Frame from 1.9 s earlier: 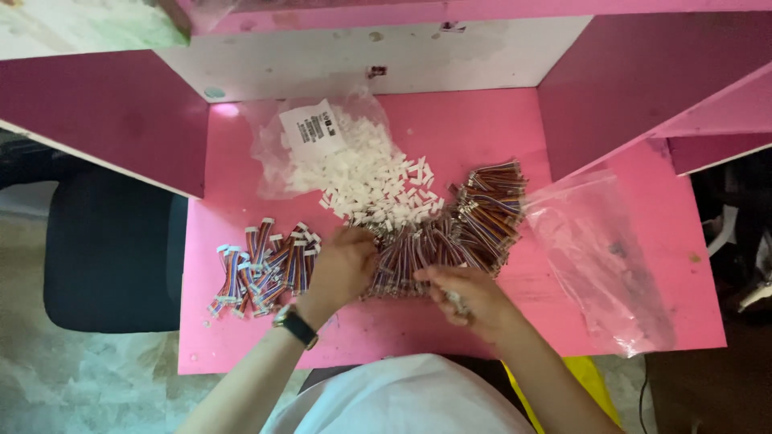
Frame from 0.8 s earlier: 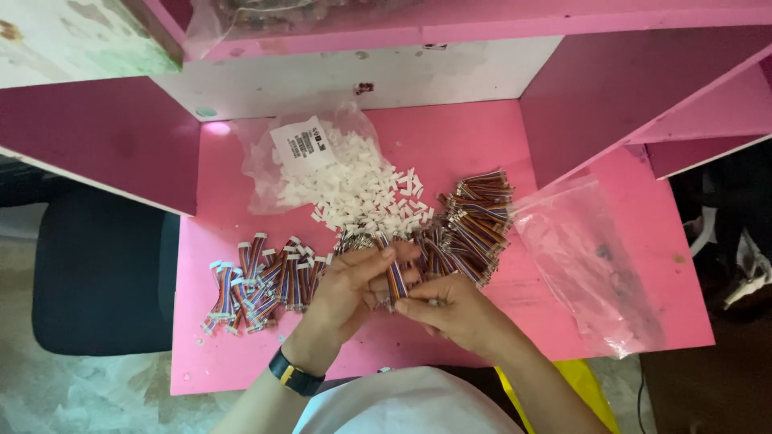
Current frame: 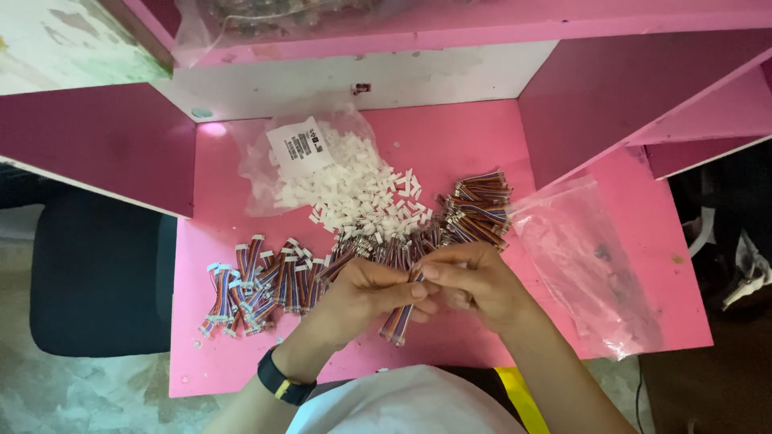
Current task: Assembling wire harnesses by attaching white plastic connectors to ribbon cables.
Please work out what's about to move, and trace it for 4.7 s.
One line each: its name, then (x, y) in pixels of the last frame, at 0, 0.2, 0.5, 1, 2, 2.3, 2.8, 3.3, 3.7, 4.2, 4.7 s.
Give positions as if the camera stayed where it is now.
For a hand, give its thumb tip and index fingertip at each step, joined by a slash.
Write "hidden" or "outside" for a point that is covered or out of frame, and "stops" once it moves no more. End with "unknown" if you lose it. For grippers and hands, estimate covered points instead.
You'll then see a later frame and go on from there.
multicolored ribbon cable: (404, 309) (401, 309) (400, 315) (389, 306) (373, 335) (368, 335) (370, 334) (370, 328) (372, 326) (379, 314) (379, 311)
handful of white plastic connectors: hidden hidden hidden (451, 299) (466, 318) (463, 323) (462, 322) (463, 321) (460, 320) (444, 296) (445, 296)
white plastic connector: hidden hidden hidden (412, 273) (421, 300) (418, 306) (416, 306) (417, 304) (417, 302) (413, 291) (412, 296)
left hand: (419, 293)/(428, 297) (418, 293)/(425, 300) (415, 289)/(423, 301) (401, 287)/(413, 286) (395, 314)/(405, 321) (401, 314)/(406, 320) (399, 318)/(401, 325) (400, 318)/(404, 319) (402, 315)/(402, 319) (402, 301)/(404, 324) (389, 301)/(393, 323)
right hand: (434, 272)/(420, 271) (429, 270)/(418, 264) (427, 267)/(419, 266) (436, 276)/(415, 261) (435, 302)/(419, 287) (430, 310)/(417, 292) (428, 312)/(417, 295) (429, 310)/(417, 294) (425, 309)/(414, 289) (412, 300)/(408, 284) (416, 304)/(411, 287)

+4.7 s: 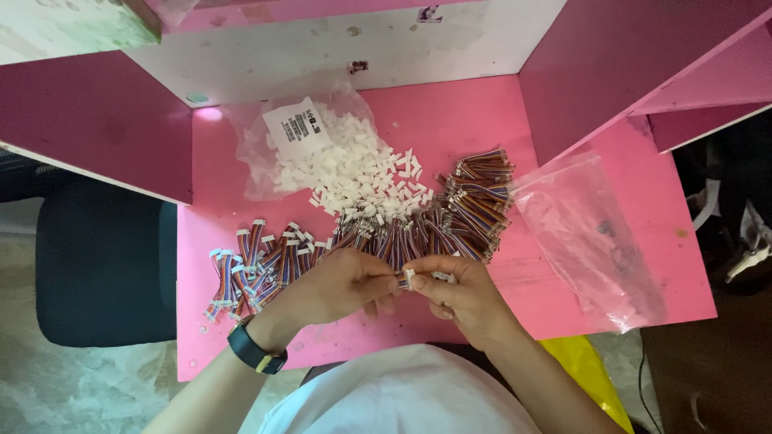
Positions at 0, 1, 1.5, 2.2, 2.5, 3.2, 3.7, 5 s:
multicolored ribbon cable: (372, 288) (371, 266) (378, 250) (284, 254) (282, 270) stops
multicolored ribbon cable: hidden hidden hidden hidden (352, 254) (406, 251) (404, 267) (397, 274)
handful of white plastic connectors: (443, 277) (445, 282) (446, 284) (458, 266) (432, 298) hidden hidden hidden
white plastic connector: (409, 278) (405, 260) (410, 250) hidden hidden hidden hidden hidden
left hand: (385, 283)/(390, 305) (385, 271)/(386, 285) (397, 253)/(396, 256) (329, 279)/(322, 276) (356, 276)/(338, 277) (425, 267)/(427, 275) (409, 239)/(419, 253) (415, 271)/(425, 280)
right hand: (414, 286)/(409, 269) (408, 271)/(403, 256) (413, 256)/(407, 243) (446, 229)/(428, 226) (408, 268)/(395, 264) (421, 281)/(429, 291) (431, 271)/(436, 293) (431, 251)/(420, 260)

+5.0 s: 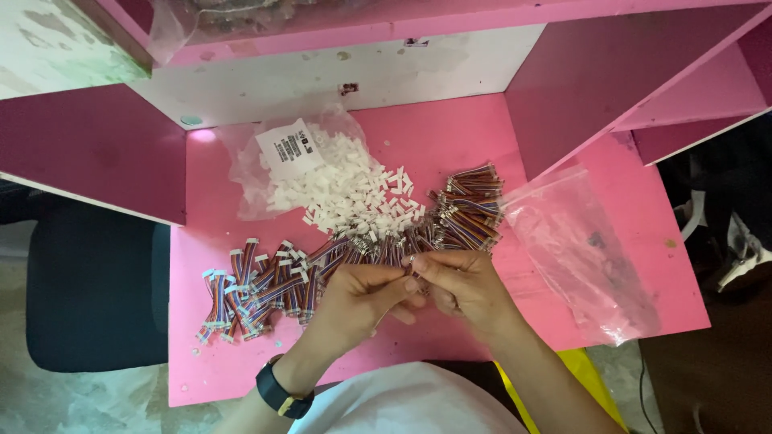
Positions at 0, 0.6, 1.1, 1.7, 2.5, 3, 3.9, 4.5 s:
multicolored ribbon cable: (392, 287) (388, 288) (381, 301) (386, 308) (378, 311) (373, 302) (369, 292) (374, 271)
handful of white plastic connectors: hidden (450, 308) (462, 306) (468, 313) (467, 314) (441, 291) (432, 291) (443, 308)
white plastic connector: hidden (414, 266) (416, 280) (422, 291) (415, 293) (406, 292) (400, 286) (406, 271)
left hand: (409, 284)/(419, 292) (405, 281)/(418, 282) (400, 294)/(413, 296) (408, 307)/(418, 312) (403, 307)/(406, 311) (395, 297)/(402, 309) (382, 297)/(382, 309) (395, 278)/(395, 278)
right hand: (425, 264)/(414, 273) (429, 256)/(406, 255) (434, 273)/(421, 270) (435, 301)/(417, 290) (425, 296)/(416, 284) (412, 300)/(409, 287) (403, 295)/(398, 285) (408, 273)/(403, 265)

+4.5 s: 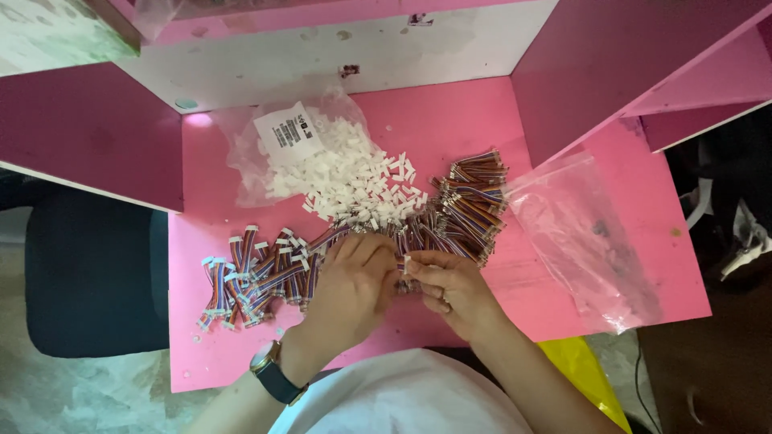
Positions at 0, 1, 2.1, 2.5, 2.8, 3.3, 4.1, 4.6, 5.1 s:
multicolored ribbon cable: (374, 264) (285, 259) (273, 279) stops
multicolored ribbon cable: hidden hidden (384, 264) (384, 295) (391, 297) (378, 278) (384, 305) (373, 305) (360, 306)
handful of white plastic connectors: (444, 300) (430, 287) hidden hidden hidden (440, 272) (457, 291) stops
white plastic connector: hidden hidden hidden hidden hidden (394, 246) (419, 283) (413, 283) (411, 279)
left hand: (395, 270)/(395, 269) (324, 252)/(313, 238) (374, 234)/(390, 236) (405, 272)/(397, 298) (410, 272)/(409, 301) (388, 258)/(397, 262) (405, 295)/(409, 304) (396, 296)/(405, 304) (398, 290)/(400, 299)
right hand: (409, 264)/(404, 256) (409, 258)/(394, 258) (385, 284)/(400, 312) (396, 260)/(388, 255) (408, 247)/(400, 250) (429, 248)/(401, 234) (425, 287)/(416, 282) (424, 286)/(408, 271) (424, 283)/(406, 265)

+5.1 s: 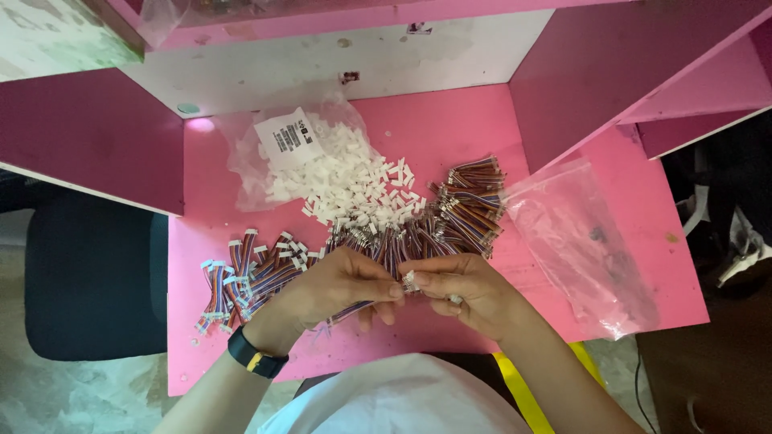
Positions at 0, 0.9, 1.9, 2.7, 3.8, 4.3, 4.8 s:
multicolored ribbon cable: (359, 306) (368, 291) (368, 291) (365, 291) (362, 288) (365, 279) (372, 268)
white plastic connector: (410, 281) (406, 274) (406, 275) (406, 276) (399, 266) (399, 265) (401, 260)
left hand: (397, 291)/(399, 300) (393, 285)/(394, 301) (391, 281)/(395, 301) (383, 286)/(383, 304) (378, 267)/(374, 277) (378, 269)/(379, 282) (381, 276)/(375, 279)
right hand: (422, 285)/(405, 266) (408, 285)/(406, 270) (407, 283)/(405, 271) (410, 285)/(406, 270) (406, 277)/(399, 265) (402, 275)/(397, 261) (402, 268)/(398, 254)

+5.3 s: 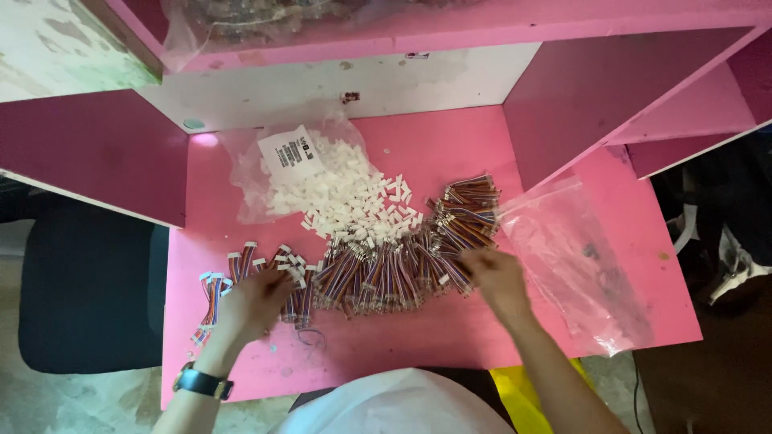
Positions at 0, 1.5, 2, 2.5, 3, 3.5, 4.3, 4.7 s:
multicolored ribbon cable: hidden (425, 255) (404, 268) (390, 316) (376, 309) (361, 300) (364, 319) (345, 324)
handful of white plastic connectors: hidden (466, 313) hidden hidden hidden (425, 300) (430, 325) (443, 323)
white plastic connector: hidden hidden hidden hidden hidden (380, 267) (399, 292) (397, 302)
left hand: (293, 289)/(289, 297) (414, 265)/(425, 262) (402, 268)/(418, 259) (403, 304)/(420, 299) (392, 290)/(403, 296) (373, 280)/(388, 281) (384, 306)/(398, 309) (378, 317)/(383, 328)
right hand: (460, 256)/(462, 261) (444, 284)/(433, 288) (408, 308)/(404, 314) (420, 278)/(410, 293) (404, 266)/(407, 287) (425, 275)/(406, 271) (406, 301)/(390, 297) (411, 305)/(394, 294)

